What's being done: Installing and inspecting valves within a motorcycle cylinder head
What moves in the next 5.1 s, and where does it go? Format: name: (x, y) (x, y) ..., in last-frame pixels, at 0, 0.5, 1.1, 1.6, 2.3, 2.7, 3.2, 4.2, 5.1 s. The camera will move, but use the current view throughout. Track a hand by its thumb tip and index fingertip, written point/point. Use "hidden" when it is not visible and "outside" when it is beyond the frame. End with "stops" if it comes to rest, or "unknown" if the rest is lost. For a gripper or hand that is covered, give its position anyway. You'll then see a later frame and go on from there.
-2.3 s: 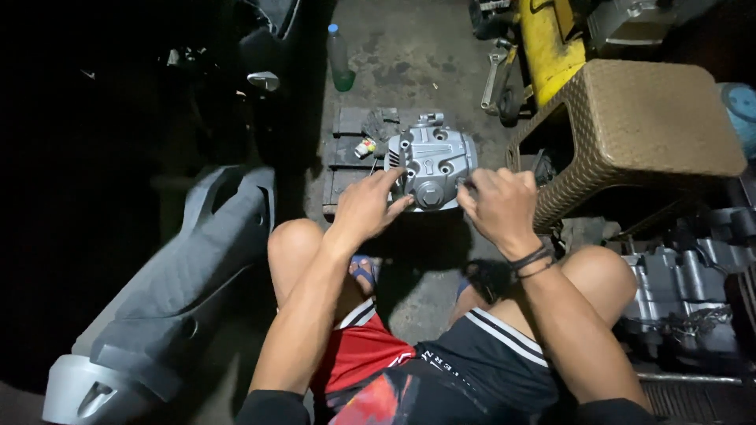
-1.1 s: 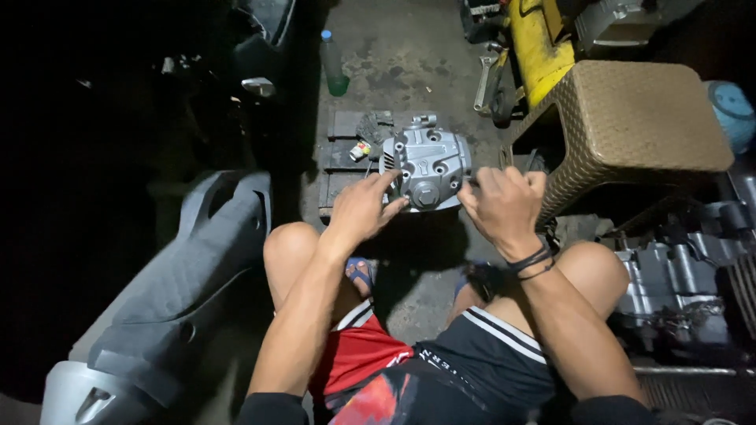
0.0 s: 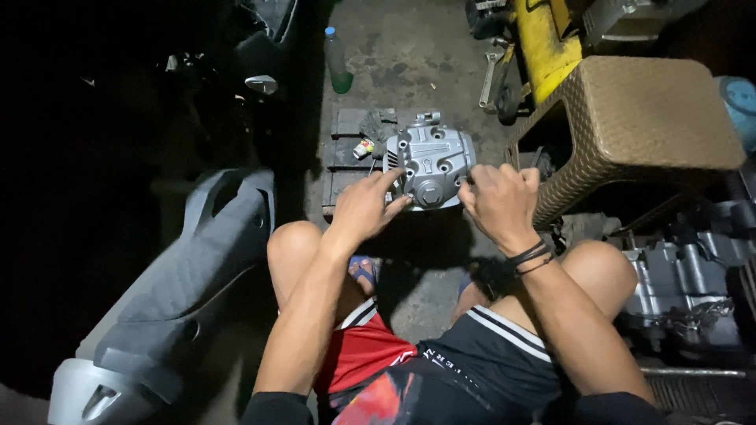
left hand: (402, 202)/(398, 173) (402, 205)/(398, 176) (400, 207)/(398, 175) (402, 206)/(399, 175) (403, 203)/(397, 197) stops

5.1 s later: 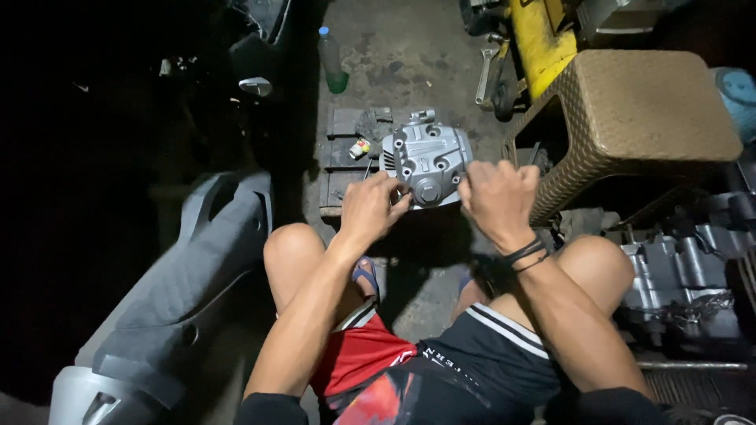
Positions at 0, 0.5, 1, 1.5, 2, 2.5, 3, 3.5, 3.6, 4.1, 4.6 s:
small metal hand tool: (465, 177) (475, 181) (467, 180) (462, 186) (461, 185) (464, 186) (487, 181) (484, 184) (486, 176) (508, 161) (494, 170)
right hand: (468, 175)/(478, 180) (469, 187)/(475, 178) (463, 181)/(469, 177) (465, 189)/(468, 182) (460, 185)/(466, 181) (468, 187)/(468, 179) (481, 188)/(489, 185) (480, 189)/(489, 186) (483, 186)/(491, 182) (499, 167)/(510, 164) (484, 178)/(495, 174)

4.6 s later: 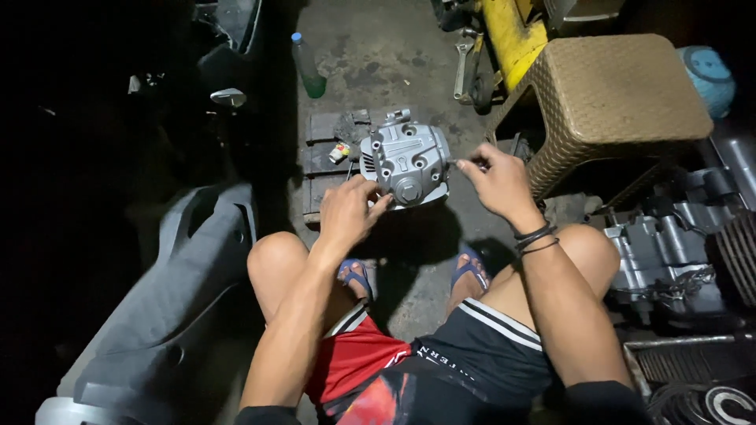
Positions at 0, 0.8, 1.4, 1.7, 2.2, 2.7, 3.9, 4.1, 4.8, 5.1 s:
small metal hand tool: (470, 163) (471, 163) (469, 163) (466, 174) (468, 167) (470, 170) (465, 180) (461, 176) (459, 178) (467, 173)

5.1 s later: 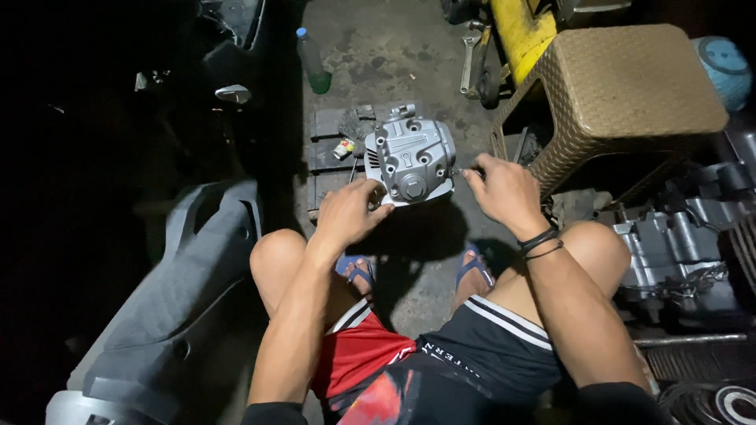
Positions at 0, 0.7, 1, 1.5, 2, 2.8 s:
small metal hand tool: (472, 172) (466, 187) (491, 158) (462, 191) (463, 185) (467, 152)
left hand: (387, 208)/(380, 198) (370, 216)/(363, 195) (360, 179)/(352, 157) (379, 167)/(371, 135) (379, 171)/(369, 140) (387, 197)/(357, 177)
right hand: (474, 174)/(482, 173) (469, 192)/(474, 188) (480, 176)/(487, 153) (458, 194)/(458, 185) (457, 195)/(452, 185) (458, 160)/(449, 152)

